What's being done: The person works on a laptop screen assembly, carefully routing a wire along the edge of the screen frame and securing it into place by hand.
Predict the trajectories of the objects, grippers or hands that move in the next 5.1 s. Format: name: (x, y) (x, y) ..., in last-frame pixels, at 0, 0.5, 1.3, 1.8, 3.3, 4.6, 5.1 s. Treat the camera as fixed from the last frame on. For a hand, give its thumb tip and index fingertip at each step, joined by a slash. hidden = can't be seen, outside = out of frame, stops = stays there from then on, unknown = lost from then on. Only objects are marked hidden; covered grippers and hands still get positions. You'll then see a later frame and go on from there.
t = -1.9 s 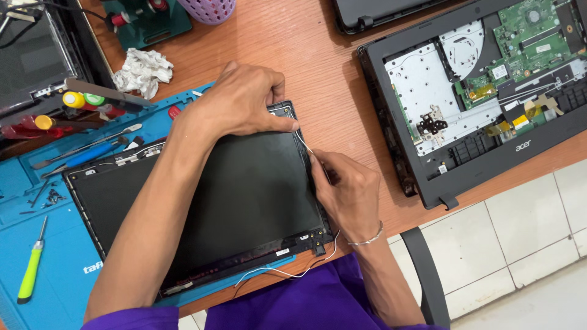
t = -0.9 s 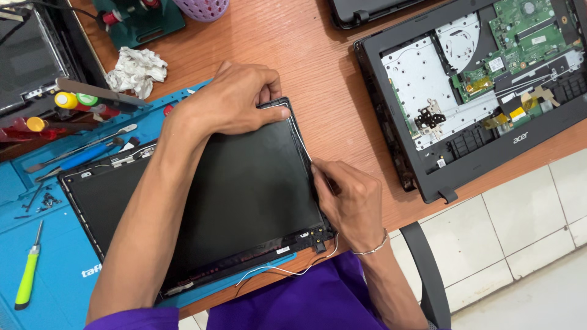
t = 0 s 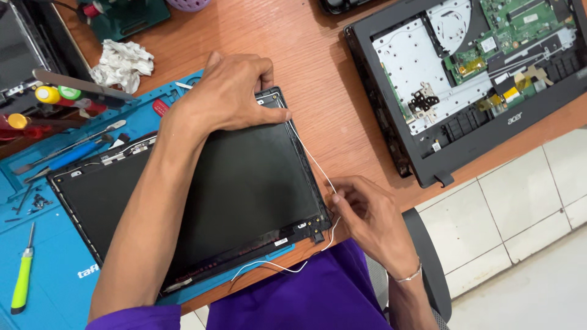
thin white antenna wire: (335, 192) (318, 180) (304, 130) (306, 131) (295, 137) (294, 138) (289, 136)
left hand: (284, 118)/(258, 91) (282, 110)/(258, 89) (280, 112)/(261, 92) (285, 117)/(262, 88) (284, 118)/(258, 91) (268, 106)/(261, 85) (243, 137)/(268, 105)
right hand: (335, 196)/(332, 184) (310, 187)/(311, 174) (303, 128)/(308, 132) (306, 128)/(309, 130) (296, 141)/(299, 136) (304, 156)/(297, 136) (300, 154)/(292, 136)

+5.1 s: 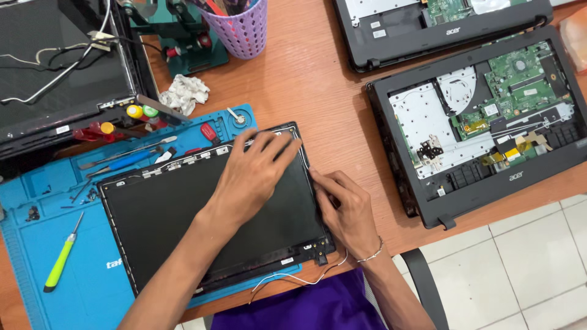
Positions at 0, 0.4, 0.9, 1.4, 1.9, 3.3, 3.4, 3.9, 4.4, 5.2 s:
left hand: (270, 167)/(294, 142) (267, 182)/(295, 148) (266, 181)/(296, 147) (267, 182)/(296, 149) (267, 182)/(297, 148) (280, 169)/(291, 151) (278, 168)/(295, 152) (265, 165)/(297, 150) (270, 177)/(302, 156) (273, 179)/(300, 160)

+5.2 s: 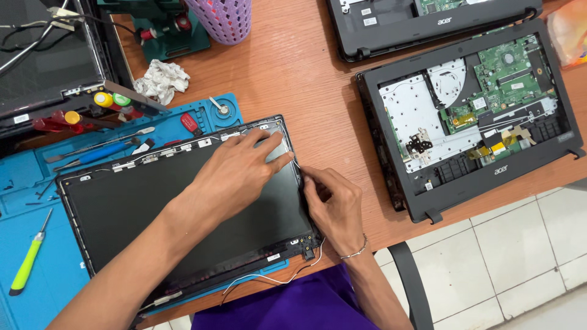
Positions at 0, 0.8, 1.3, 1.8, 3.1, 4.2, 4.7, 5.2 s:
thin white antenna wire: (299, 170) (300, 171) (300, 171) (300, 171) (300, 171) (302, 183) stops
left hand: (260, 173)/(288, 153) (262, 175)/(293, 155) (261, 175)/(293, 155) (259, 178)/(292, 157) (254, 175)/(290, 153) (263, 183)/(295, 157) (255, 193)/(293, 165) (266, 192)/(294, 165)
right hand: (308, 177)/(304, 166) (307, 180)/(304, 169) (308, 181)/(305, 169) (306, 182)/(302, 169) (307, 180)/(302, 167) (310, 198)/(306, 183) stops

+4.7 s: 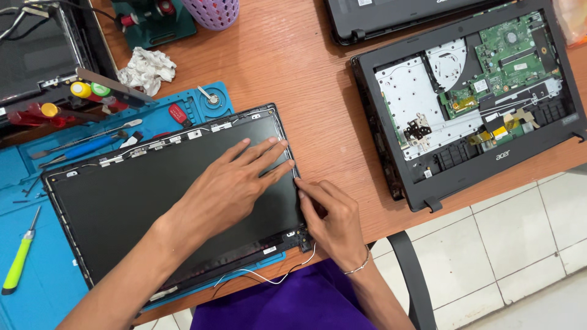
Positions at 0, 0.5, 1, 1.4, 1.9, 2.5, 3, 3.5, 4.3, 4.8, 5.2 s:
thin white antenna wire: (295, 179) (295, 180) (301, 183) (300, 184) (298, 186) (303, 190) (303, 194) (304, 196) (304, 205) stops
left hand: (249, 189)/(288, 160) (260, 188)/(289, 160) (252, 192)/(288, 166) (252, 193)/(292, 171) (251, 192)/(290, 172) (250, 194)/(293, 173) (248, 197)/(295, 182) (254, 198)/(300, 181) (274, 210)/(297, 185) (265, 217)/(296, 190) (273, 214)/(298, 188)
right hand: (302, 194)/(298, 178) (302, 194)/(298, 179) (308, 192)/(305, 179) (307, 194)/(304, 182) (304, 199)/(301, 186) (312, 198)/(308, 186) (308, 203)/(306, 194) (310, 206)/(307, 195) (310, 215)/(308, 205) stops

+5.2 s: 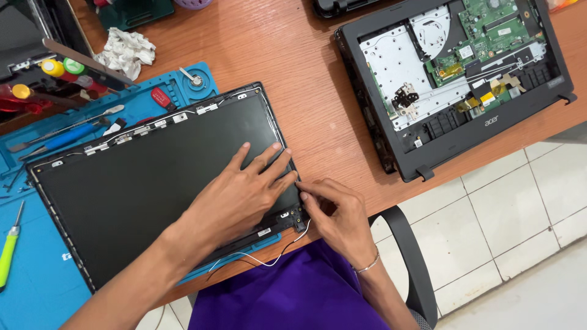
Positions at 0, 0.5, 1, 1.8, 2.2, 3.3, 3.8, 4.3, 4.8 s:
thin white antenna wire: (297, 184) (297, 184) (305, 189) (303, 195) (302, 195) (306, 198) (304, 202) (313, 208) (312, 210)
left hand: (267, 195)/(291, 168) (263, 197)/(290, 173) (259, 202)/(292, 174) (264, 200)/(296, 181) (262, 202)/(296, 182) (273, 207)/(298, 187) (277, 212)/(298, 185) (275, 218)/(298, 190) (280, 227)/(303, 197)
right hand: (304, 196)/(298, 183) (305, 197)/(298, 181) (310, 195)/(308, 185) (309, 204)/(306, 195) (308, 211)/(304, 197) (310, 207)/(309, 199) (310, 219)/(307, 206) (319, 214)/(317, 208) (317, 216)/(316, 209)

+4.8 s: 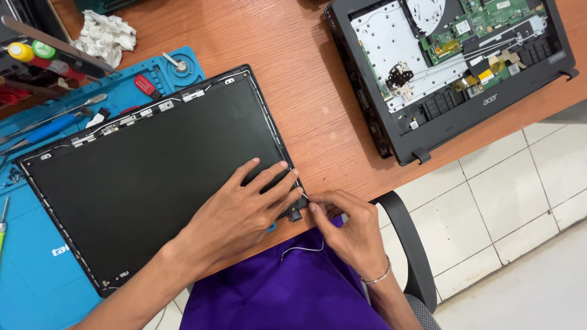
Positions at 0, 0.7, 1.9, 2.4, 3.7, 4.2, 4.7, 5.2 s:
laptop screen assembly: (161, 179) (161, 179) (161, 179) (161, 179) (167, 166) (153, 173) stops
thin white antenna wire: (307, 199) (307, 204) (301, 203) (295, 193) (296, 182) (296, 182) (298, 188) (299, 188)
left hand: (275, 217)/(297, 186) (277, 217)/(298, 186) (285, 218)/(298, 190) (240, 217)/(246, 188) (80, 222)/(54, 209) (258, 217)/(247, 211) (298, 216)/(293, 207) (295, 215)/(294, 206)
right hand: (313, 205)/(311, 197) (311, 210)/(311, 204) (309, 212)/(308, 201) (298, 185)/(297, 169) (294, 154)/(291, 132) (300, 177)/(288, 139) (301, 183)/(287, 148) (308, 183)/(301, 175)

